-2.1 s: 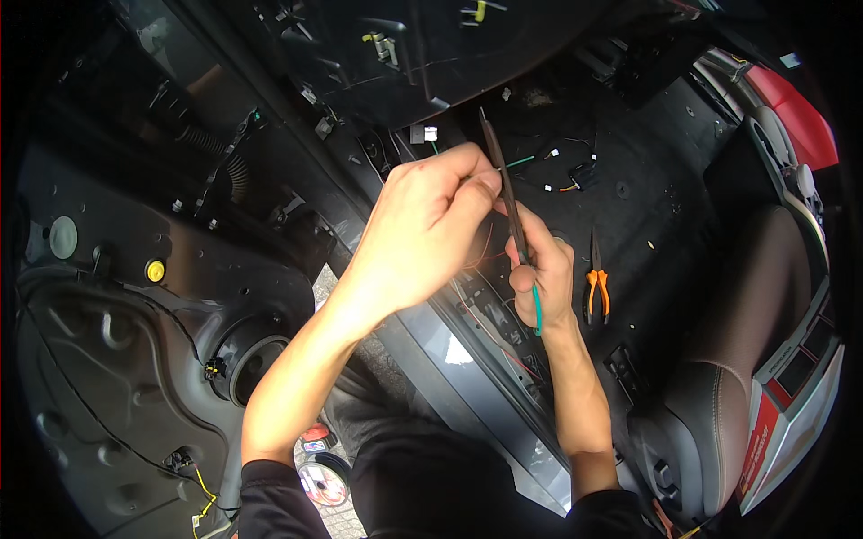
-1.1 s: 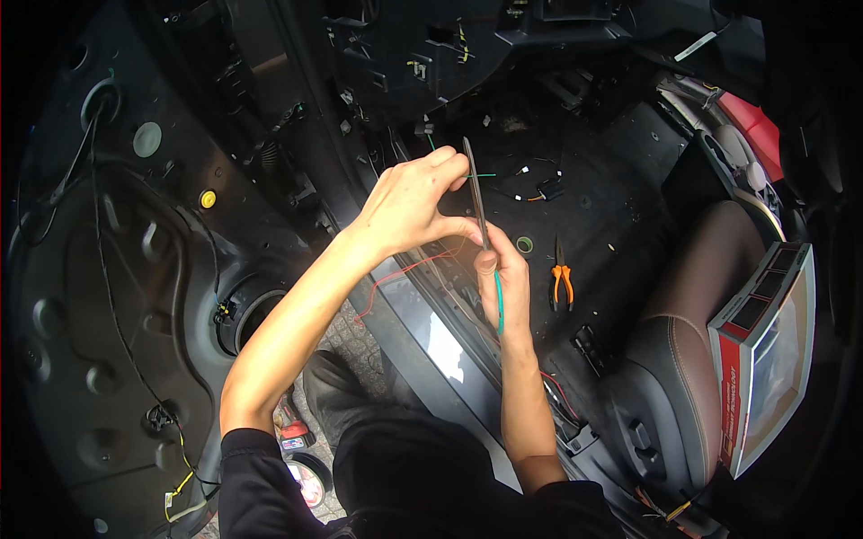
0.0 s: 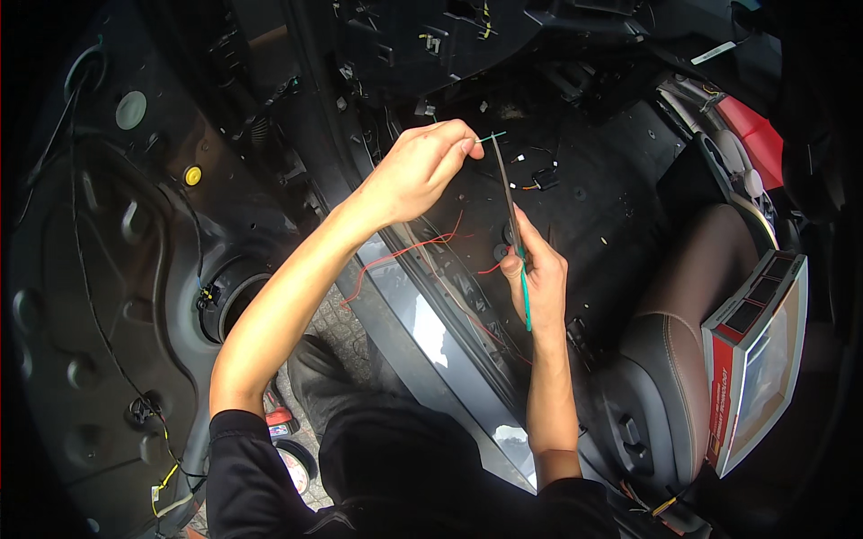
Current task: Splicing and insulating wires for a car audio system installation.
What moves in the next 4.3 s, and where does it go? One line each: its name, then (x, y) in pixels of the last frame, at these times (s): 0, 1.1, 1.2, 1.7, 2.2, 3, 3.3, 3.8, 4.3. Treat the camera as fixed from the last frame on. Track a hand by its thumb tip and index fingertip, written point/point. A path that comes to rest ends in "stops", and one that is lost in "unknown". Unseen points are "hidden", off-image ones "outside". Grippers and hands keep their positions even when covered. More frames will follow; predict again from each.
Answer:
green-handled scissors: (515, 229) (565, 240) (568, 239) (577, 256) stops
green wire with connector: (480, 140) (437, 160) (422, 125) (458, 147) stops
red and orange wire pair: (409, 248) (409, 248) (409, 248) (423, 241) (440, 284) (393, 348) (400, 352) (427, 360) (428, 320)
left hand: (472, 144)/(474, 153) (478, 205)/(419, 175) (465, 182)/(419, 173) (400, 235)/(389, 236) (421, 304)/(414, 303) (378, 354)/(395, 348) (389, 359)/(401, 349) (409, 370)/(416, 367) (398, 341)/(410, 341)
right hand: (489, 262)/(516, 207) (571, 234)/(551, 225) (569, 231)/(556, 228) (569, 263)/(591, 254) (456, 255)/(430, 260) (412, 350)/(414, 339) (413, 350)/(416, 339) (437, 372)/(430, 365) (452, 337)/(463, 316)

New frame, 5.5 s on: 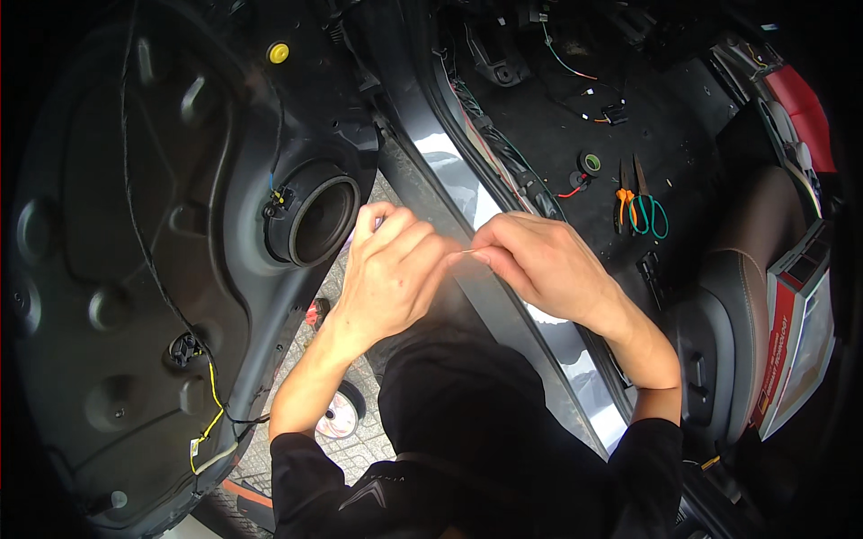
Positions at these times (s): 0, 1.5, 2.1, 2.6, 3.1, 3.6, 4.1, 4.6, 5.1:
green wire with connector: (558, 59) (494, 50) (502, 57) (505, 62) (507, 60) (547, 64) stops
red and orange wire pair: (465, 251) (544, 181) (505, 143) (506, 143) (504, 140) (518, 192) (458, 249) (463, 249) (467, 245)
left hand: (447, 263)/(444, 261) (477, 72)/(475, 57) (481, 88)/(484, 77) (493, 94)/(495, 85) (499, 93)/(500, 81) (483, 192)/(502, 193) (443, 255)/(443, 253) (435, 277)/(432, 244) (461, 250)/(464, 266)
right hand: (482, 262)/(487, 255) (539, 90)/(540, 88) (496, 87)/(499, 76) (506, 92)/(509, 81) (511, 83)/(513, 76) (526, 187)/(529, 174) (479, 257)/(472, 242) (476, 254)/(475, 244) (488, 261)/(485, 250)

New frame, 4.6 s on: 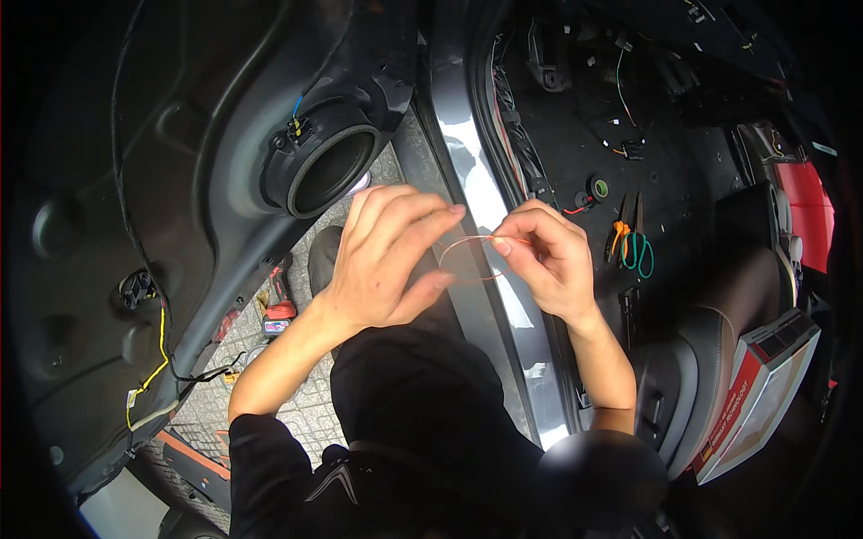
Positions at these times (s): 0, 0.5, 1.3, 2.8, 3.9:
green wire with connector: (619, 86) (619, 86) (594, 77) (576, 65) (613, 50)
red and orange wire pair: (483, 239) (485, 235) (598, 187) (551, 145) (550, 134)
left hand: (452, 262)/(460, 226) (479, 238)/(475, 256) (585, 104)/(583, 104) (555, 82)/(557, 88) (554, 81)/(555, 88)
right hand: (495, 248)/(496, 237) (503, 257)/(503, 246) (629, 135)/(628, 127) (569, 89)/(567, 74) (568, 76)/(572, 68)

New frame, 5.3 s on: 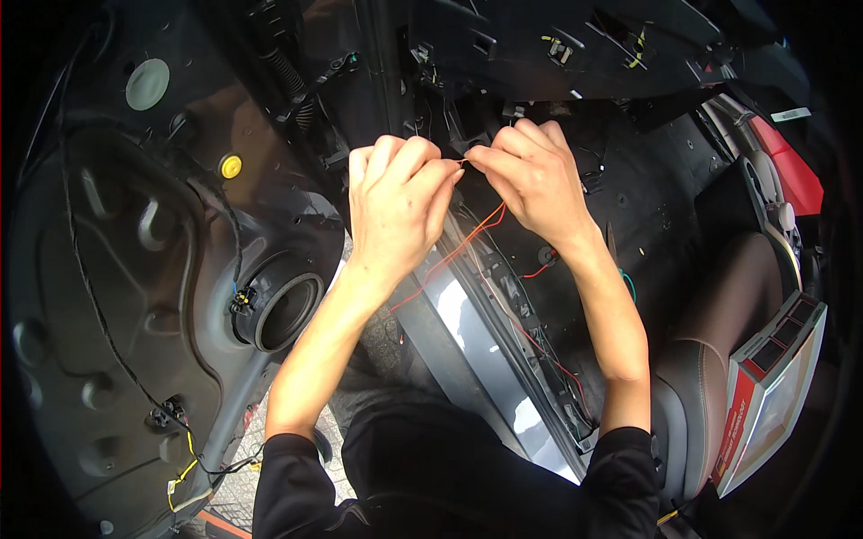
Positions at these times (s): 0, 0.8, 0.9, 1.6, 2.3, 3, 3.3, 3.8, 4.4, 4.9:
red and orange wire pair: (469, 237) (470, 235) (470, 240) (474, 237) (473, 228) (478, 225) (486, 225) (491, 223) (492, 229) (486, 234)
left hand: (457, 176)/(452, 168) (444, 159)/(442, 154) (451, 172)/(450, 172) (446, 178)/(452, 180) (458, 157)/(451, 172) (448, 153)/(456, 184) (433, 167)/(423, 142) (439, 169)/(458, 189) (431, 157)/(452, 168) (437, 160)/(452, 185)

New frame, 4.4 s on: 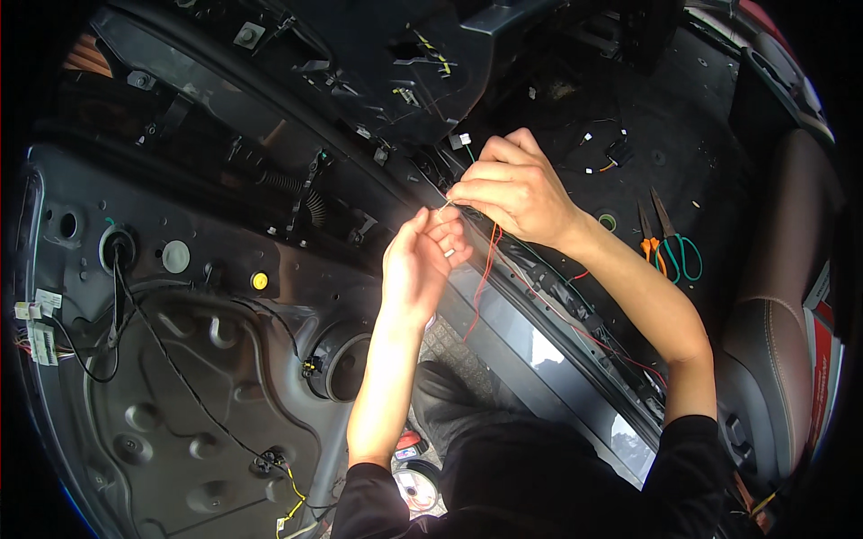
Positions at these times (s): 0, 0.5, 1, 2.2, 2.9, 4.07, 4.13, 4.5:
red and orange wire pair: (489, 256) (485, 263) (487, 263) (488, 262) (487, 267) (501, 275) (500, 278) (478, 288)
left hand: (417, 211)/(441, 212) (417, 215)/(436, 232) (434, 214)/(432, 219) (439, 213)/(427, 208) (431, 203)/(426, 205) (508, 165)/(505, 163) stops
right hand: (463, 207)/(459, 199) (458, 210)/(454, 200) (458, 208)/(456, 199) (461, 203)/(459, 196) (457, 203)/(458, 192) (527, 166)/(527, 153) (527, 156)/(525, 154) (542, 164)/(537, 146)

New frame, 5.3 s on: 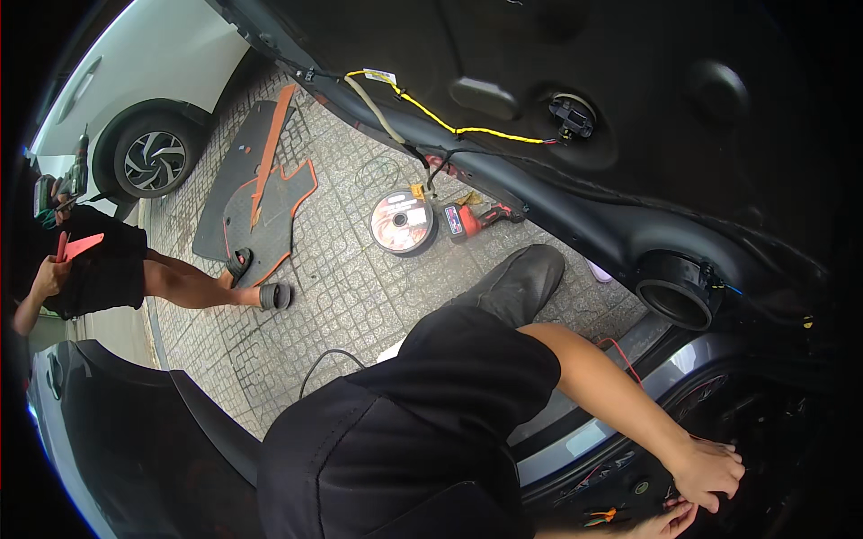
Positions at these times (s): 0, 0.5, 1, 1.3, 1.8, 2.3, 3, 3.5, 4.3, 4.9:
green wire with connector: (751, 475) (747, 475) (747, 475) (753, 471) (742, 497) hidden hidden hidden hidden hidden
red and orange wire pair: (623, 357) (623, 357) (623, 357) (667, 419) (666, 422) (670, 415) (656, 390) (652, 383) (647, 371) (632, 369)
fuse holder with red lead: (673, 501) (679, 480) (686, 485) (715, 496) (734, 501) (734, 506) (729, 520) (725, 509) (715, 526) (711, 528)
left hand: (703, 514)/(722, 499) (684, 477)/(694, 470) (733, 459)/(742, 463) (724, 483)/(725, 484) (733, 496)/(734, 493) (737, 496)/(731, 493) (740, 491)/(733, 491) (729, 490)/(729, 486) (746, 486)/(741, 479) (731, 483)/(737, 493)
right hand: (680, 500)/(688, 491) (669, 480)/(673, 478) (681, 490)/(686, 490) (708, 497)/(711, 499) (728, 502)/(731, 502) (726, 506)/(730, 505) (725, 509)/(733, 512) (721, 500)/(722, 493) (731, 487)/(732, 488) (725, 492)/(729, 491)

